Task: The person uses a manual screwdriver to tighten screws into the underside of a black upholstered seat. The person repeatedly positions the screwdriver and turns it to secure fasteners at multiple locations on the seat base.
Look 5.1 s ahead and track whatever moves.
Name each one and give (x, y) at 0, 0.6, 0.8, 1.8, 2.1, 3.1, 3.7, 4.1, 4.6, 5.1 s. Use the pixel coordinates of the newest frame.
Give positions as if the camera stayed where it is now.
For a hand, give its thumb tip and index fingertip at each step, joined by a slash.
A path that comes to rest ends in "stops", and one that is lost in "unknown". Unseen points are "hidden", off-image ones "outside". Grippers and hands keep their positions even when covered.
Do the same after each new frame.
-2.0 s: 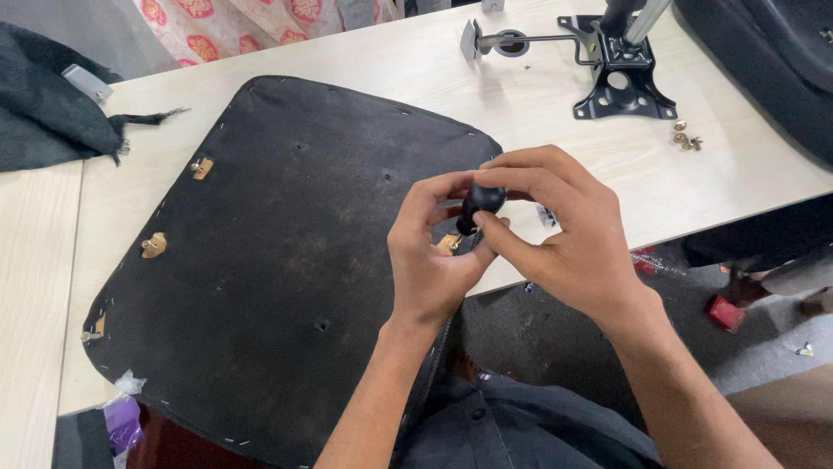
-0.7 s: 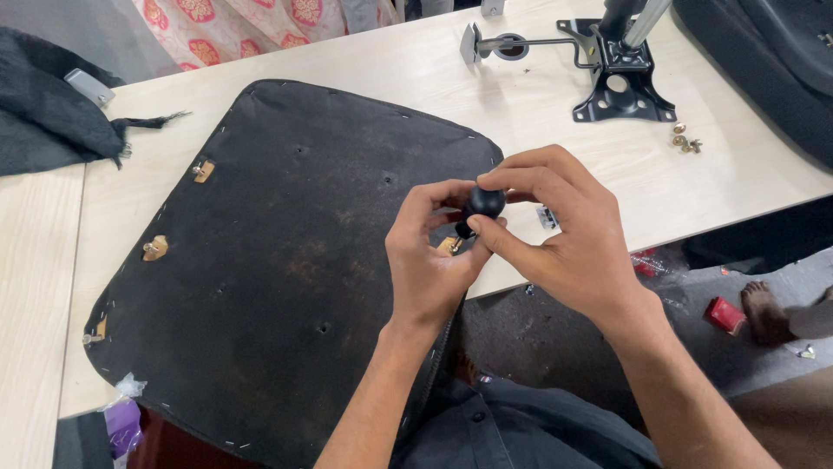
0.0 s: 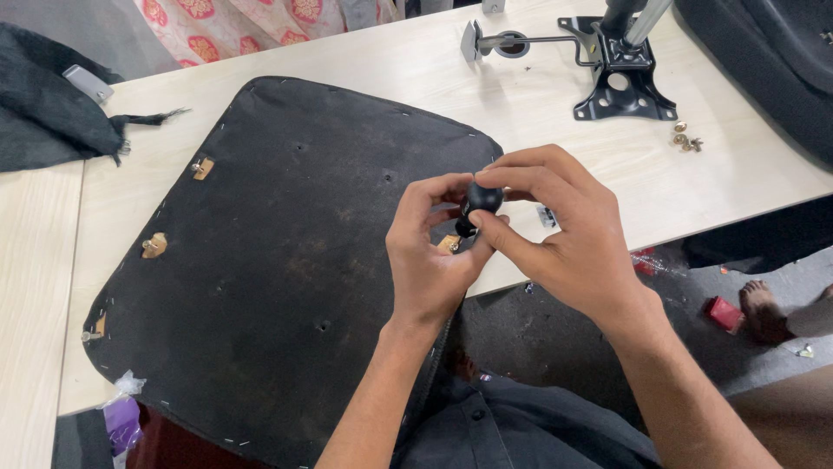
black-handled screwdriver: (479, 205) (478, 203) (478, 203) (480, 203) (481, 204) (481, 203) (496, 195) (500, 199) (487, 195) (484, 190)
left hand: (501, 220)/(472, 184) (498, 219)/(472, 177) (498, 219)/(471, 182) (499, 222)/(480, 186) (498, 221)/(477, 186) (499, 225)/(469, 184) (487, 225)/(469, 186) (504, 233)/(489, 184) (471, 263)/(469, 240) (471, 254)/(467, 239)
right hand: (479, 222)/(482, 181) (490, 217)/(481, 177) (480, 218)/(484, 177) (495, 220)/(488, 174) (485, 219)/(485, 178) (483, 219)/(481, 177) (513, 206)/(506, 164) (499, 204)/(518, 171) (497, 201)/(495, 155) (496, 201)/(486, 159)

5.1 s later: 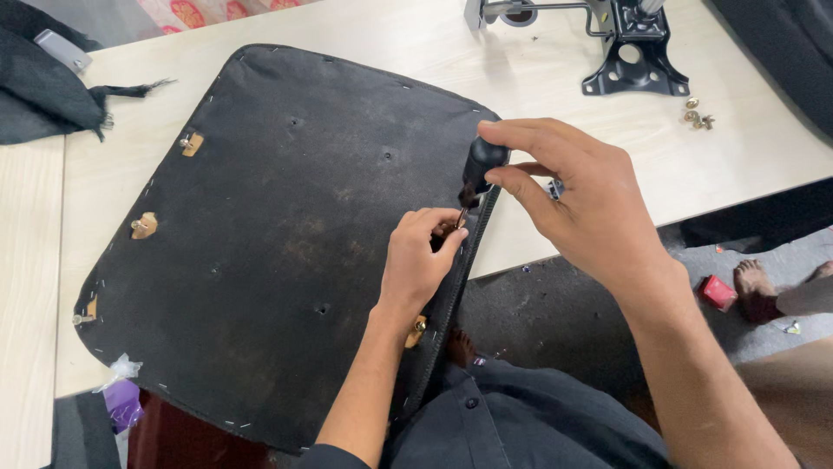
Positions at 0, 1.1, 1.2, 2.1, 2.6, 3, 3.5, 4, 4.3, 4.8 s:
left hand: (465, 232)/(461, 217) (494, 189)/(472, 165) (496, 190)/(474, 167) (500, 186)/(476, 173) (466, 235)/(438, 194) (456, 231)/(452, 222) (486, 215)/(454, 176) (525, 171)/(496, 147) (512, 163)/(504, 160) (517, 181)/(517, 166)
right hand: (493, 177)/(484, 132) (471, 182)/(475, 136) (486, 191)/(484, 145) (493, 185)/(469, 128) (507, 173)/(483, 123) (497, 172)/(473, 124) (478, 179)/(462, 133) (481, 172)/(484, 123) (479, 169)/(490, 123) (476, 165)/(505, 132)

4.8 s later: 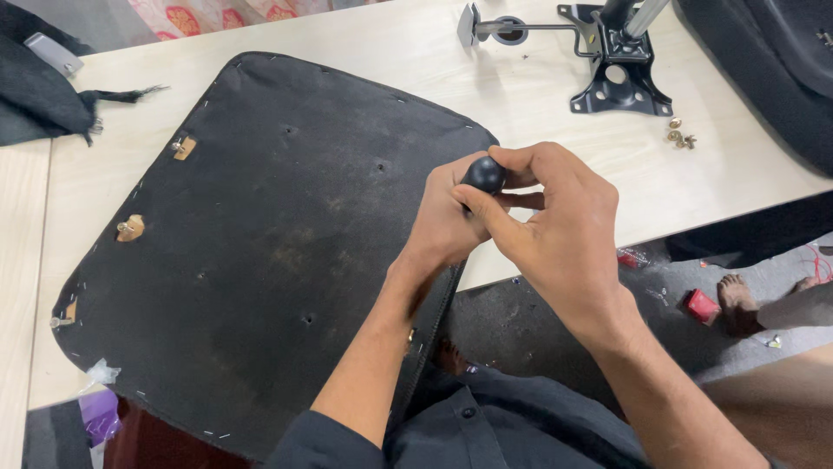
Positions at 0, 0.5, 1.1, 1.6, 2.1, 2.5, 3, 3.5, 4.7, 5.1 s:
black-handled screwdriver: (483, 179) (471, 189) (434, 271) (422, 298) (472, 257) (487, 230) (485, 230) (487, 232) (488, 218) (491, 225)
black upholstered seat: (280, 240) (280, 240) (280, 240) (298, 270) (292, 246) (294, 233) (307, 244) stops
left hand: (507, 205)/(507, 190) (486, 246)/(458, 186) (419, 328)/(409, 318) (434, 361)/(420, 353) (449, 289)/(432, 287) (455, 274)/(446, 261) (461, 267)/(452, 259) (467, 265)/(458, 261) (497, 250)/(483, 202) (501, 258)/(484, 203)
right hand: (467, 191)/(496, 160) (471, 208)/(474, 151) (443, 285)/(442, 223) (414, 312)/(413, 261) (466, 264)/(491, 208) (480, 239)/(505, 199) (479, 239)/(498, 199) (478, 246)/(487, 204) (505, 228)/(492, 186) (507, 234)/(497, 196)

